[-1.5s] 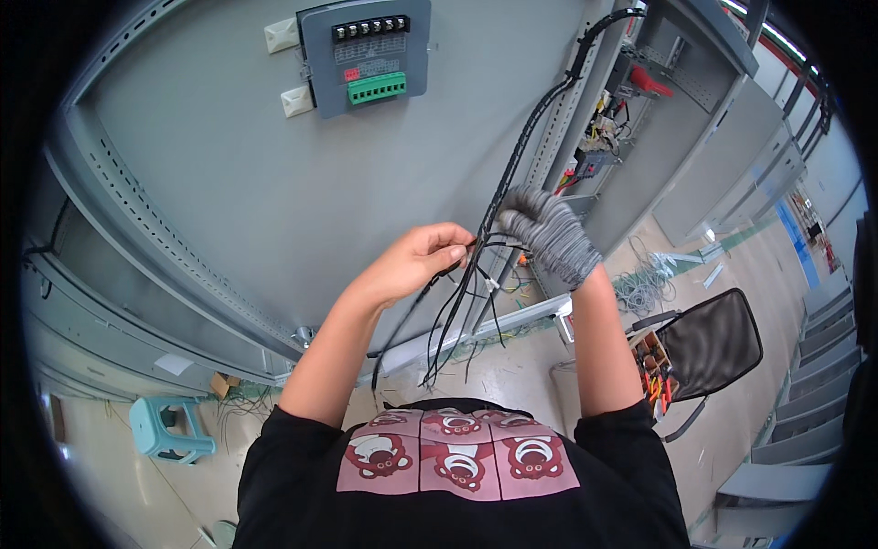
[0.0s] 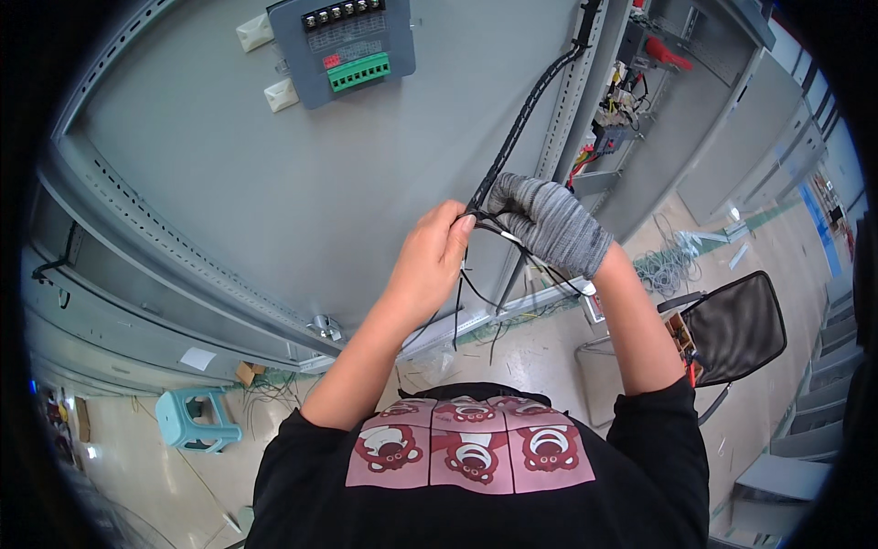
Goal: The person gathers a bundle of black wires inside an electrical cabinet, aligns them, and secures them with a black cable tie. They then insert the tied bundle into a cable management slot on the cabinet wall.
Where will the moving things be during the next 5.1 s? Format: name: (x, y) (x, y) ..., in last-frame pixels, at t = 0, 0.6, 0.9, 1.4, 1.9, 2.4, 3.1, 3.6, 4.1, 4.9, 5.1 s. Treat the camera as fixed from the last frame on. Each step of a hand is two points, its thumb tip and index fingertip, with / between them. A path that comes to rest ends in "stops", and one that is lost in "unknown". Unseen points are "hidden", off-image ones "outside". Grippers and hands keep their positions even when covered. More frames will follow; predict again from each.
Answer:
left hand: (471, 219)/(463, 219) (481, 213)/(479, 228) (480, 211)/(478, 227) (489, 223)/(474, 221) (480, 215)/(474, 223) (476, 220)/(465, 220) (476, 209)/(467, 216) (478, 206)/(470, 213) (471, 204)/(470, 226) (455, 203)/(455, 235) (468, 209)/(465, 240)
right hand: (497, 217)/(496, 199) (496, 223)/(493, 208) (508, 238)/(508, 222) (465, 158)/(454, 146) (485, 215)/(468, 193) (492, 266)/(477, 236) (534, 78)/(525, 98) (496, 141)/(492, 161) (474, 192)/(465, 187) (461, 210)/(452, 194) (484, 210)/(479, 193)

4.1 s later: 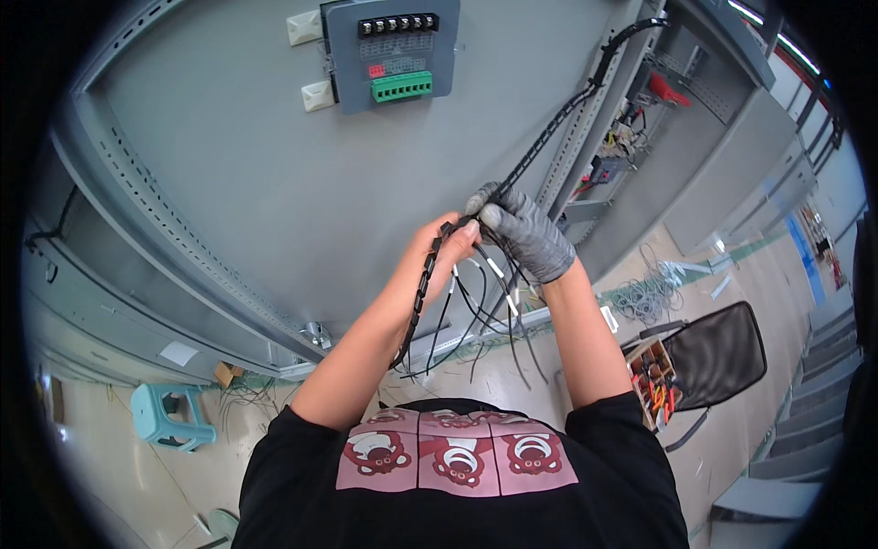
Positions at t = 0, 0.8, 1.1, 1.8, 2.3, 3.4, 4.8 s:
black spiral-wrapped wire bundle: (487, 206) (480, 205) (487, 214) (486, 216) (475, 211) (460, 210) (454, 197)
left hand: (477, 223)/(473, 245) (463, 221)/(459, 252) (474, 228)/(468, 257) (484, 230)/(476, 234) (476, 226)/(468, 235) (455, 236)/(463, 235) (437, 196)/(440, 190)
right hand: (480, 212)/(470, 207) (464, 229)/(457, 213) (486, 230)/(483, 214) (497, 248)/(497, 244) (489, 250)/(490, 233) (464, 229)/(460, 222) (465, 207)/(460, 200)

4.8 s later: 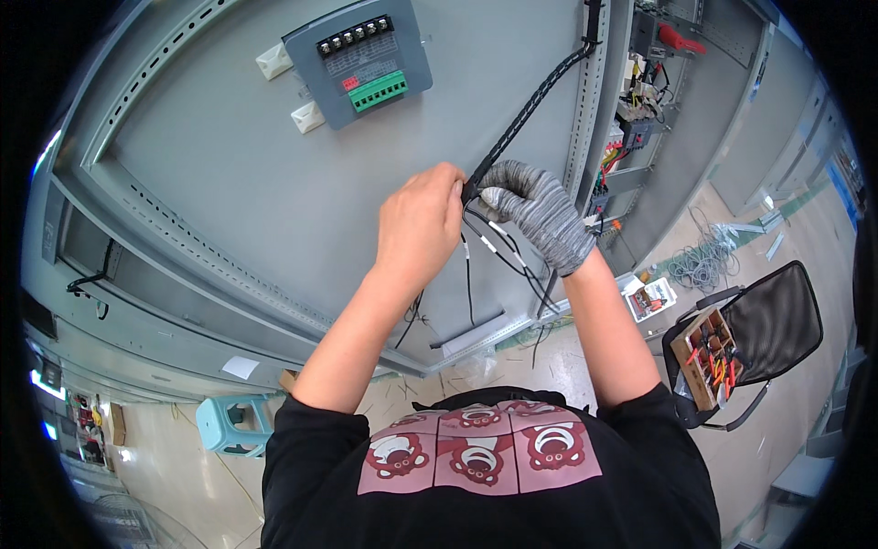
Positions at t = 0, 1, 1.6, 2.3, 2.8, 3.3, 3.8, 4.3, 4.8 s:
black spiral-wrapped wire bundle: (472, 185) (464, 190) (480, 187) (492, 180) (474, 193) (474, 196) (468, 198) (468, 200) (478, 207)
left hand: (454, 187)/(456, 181) (443, 197)/(441, 197) (475, 205)/(465, 204) (473, 211)/(465, 207) (458, 210)/(443, 208) (458, 215)/(449, 208) (472, 253)/(464, 234) (450, 237)/(438, 214) (472, 233)/(469, 228)
right hand: (485, 193)/(480, 187) (488, 194)/(489, 182) (509, 145)/(496, 149) (474, 198)/(479, 190) (482, 173)/(482, 173) (470, 213)/(462, 212) (472, 211)/(470, 206) (483, 219)/(475, 208) (494, 244)/(496, 233)

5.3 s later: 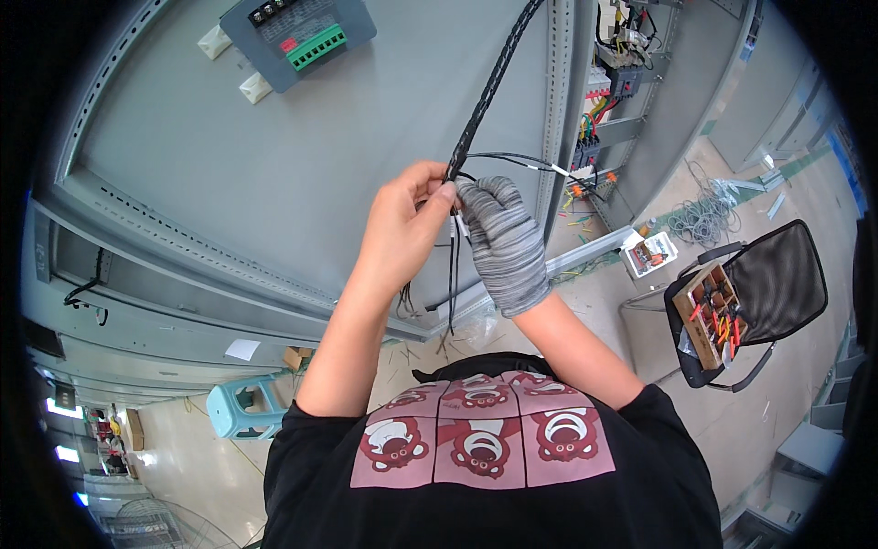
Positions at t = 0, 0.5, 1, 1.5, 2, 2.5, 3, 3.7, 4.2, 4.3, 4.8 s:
left hand: (450, 189)/(459, 183) (447, 190)/(456, 173) (448, 186)/(448, 181) (430, 181)/(423, 183) (444, 201)/(437, 178) (438, 196)/(430, 173) (440, 195)/(432, 176) (439, 194)/(429, 178) (451, 199)/(437, 183) (454, 200)/(431, 182) (436, 196)/(420, 187)
right hand: (475, 212)/(464, 187) (467, 197)/(452, 194) (475, 170)/(473, 168) (449, 171)/(451, 176) (470, 199)/(459, 180) (481, 213)/(466, 211) (483, 211)/(474, 205) (485, 212)/(471, 207) (460, 208)/(456, 194) (462, 205)/(457, 191) (466, 181)/(472, 164)

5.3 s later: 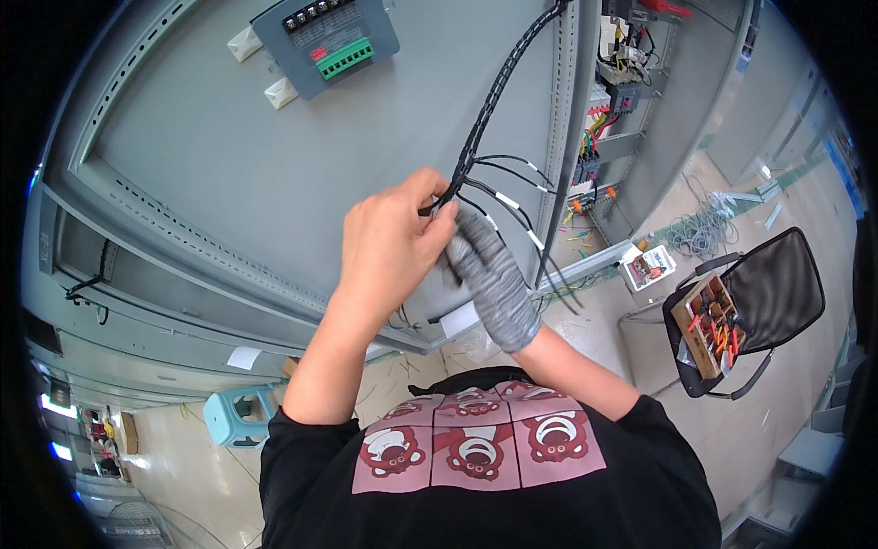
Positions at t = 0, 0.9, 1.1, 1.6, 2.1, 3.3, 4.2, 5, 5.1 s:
black spiral-wrapped wire bundle: (461, 173) (456, 173) (456, 173) (464, 180) (461, 181) (452, 184) (382, 107) (381, 122) (382, 121)
left hand: (449, 206)/(434, 199) (446, 212)/(434, 193) (447, 212)/(435, 191) (441, 205)/(441, 193) (436, 202)/(441, 188) (429, 202)/(436, 195) (343, 122)/(344, 130) (370, 139)/(357, 142) (370, 140)/(357, 143)
right hand: (448, 244)/(438, 232) (464, 194)/(455, 202) (470, 209)/(455, 207) (480, 223)/(473, 201) (451, 211)/(443, 209) (448, 240)/(444, 222) (394, 122)/(396, 117) (402, 129)/(401, 115) (402, 131)/(402, 118)

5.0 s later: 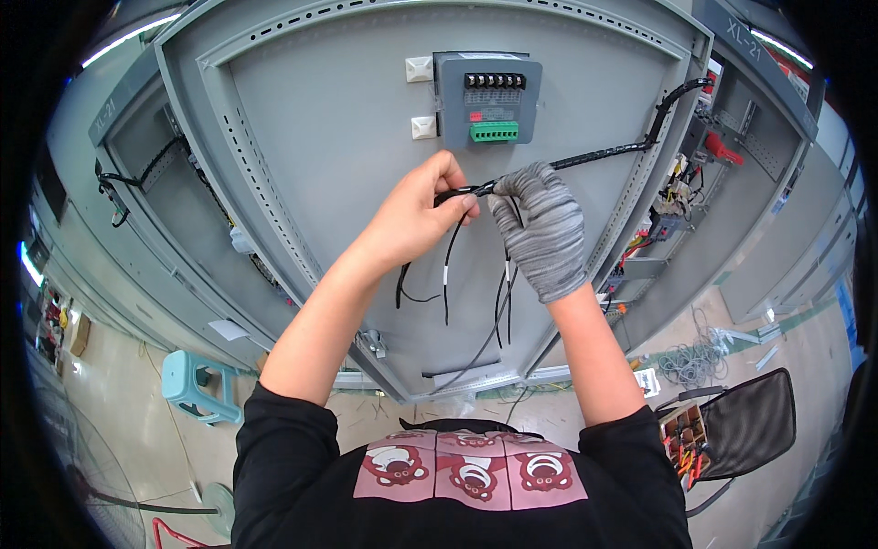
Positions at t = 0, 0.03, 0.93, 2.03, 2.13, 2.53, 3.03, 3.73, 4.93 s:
black spiral-wrapped wire bundle: (487, 188) (488, 188) (499, 185) (504, 194) (502, 191) (506, 196) (497, 202) (499, 212) (505, 218)
left hand: (473, 198)/(461, 195) (473, 199)/(461, 196) (473, 198)/(471, 191) (482, 207)/(483, 196) (482, 206)/(483, 194) (487, 222)/(487, 199) (480, 218)/(479, 204) (490, 263)/(484, 243) (480, 224)/(491, 218)
right hand: (500, 201)/(505, 190) (499, 203)/(505, 193) (546, 204)/(533, 199) (487, 234)/(498, 214) (495, 232)/(502, 209) (507, 225)/(512, 217) (496, 215)/(500, 186) (497, 225)/(494, 195) (500, 232)/(506, 208)

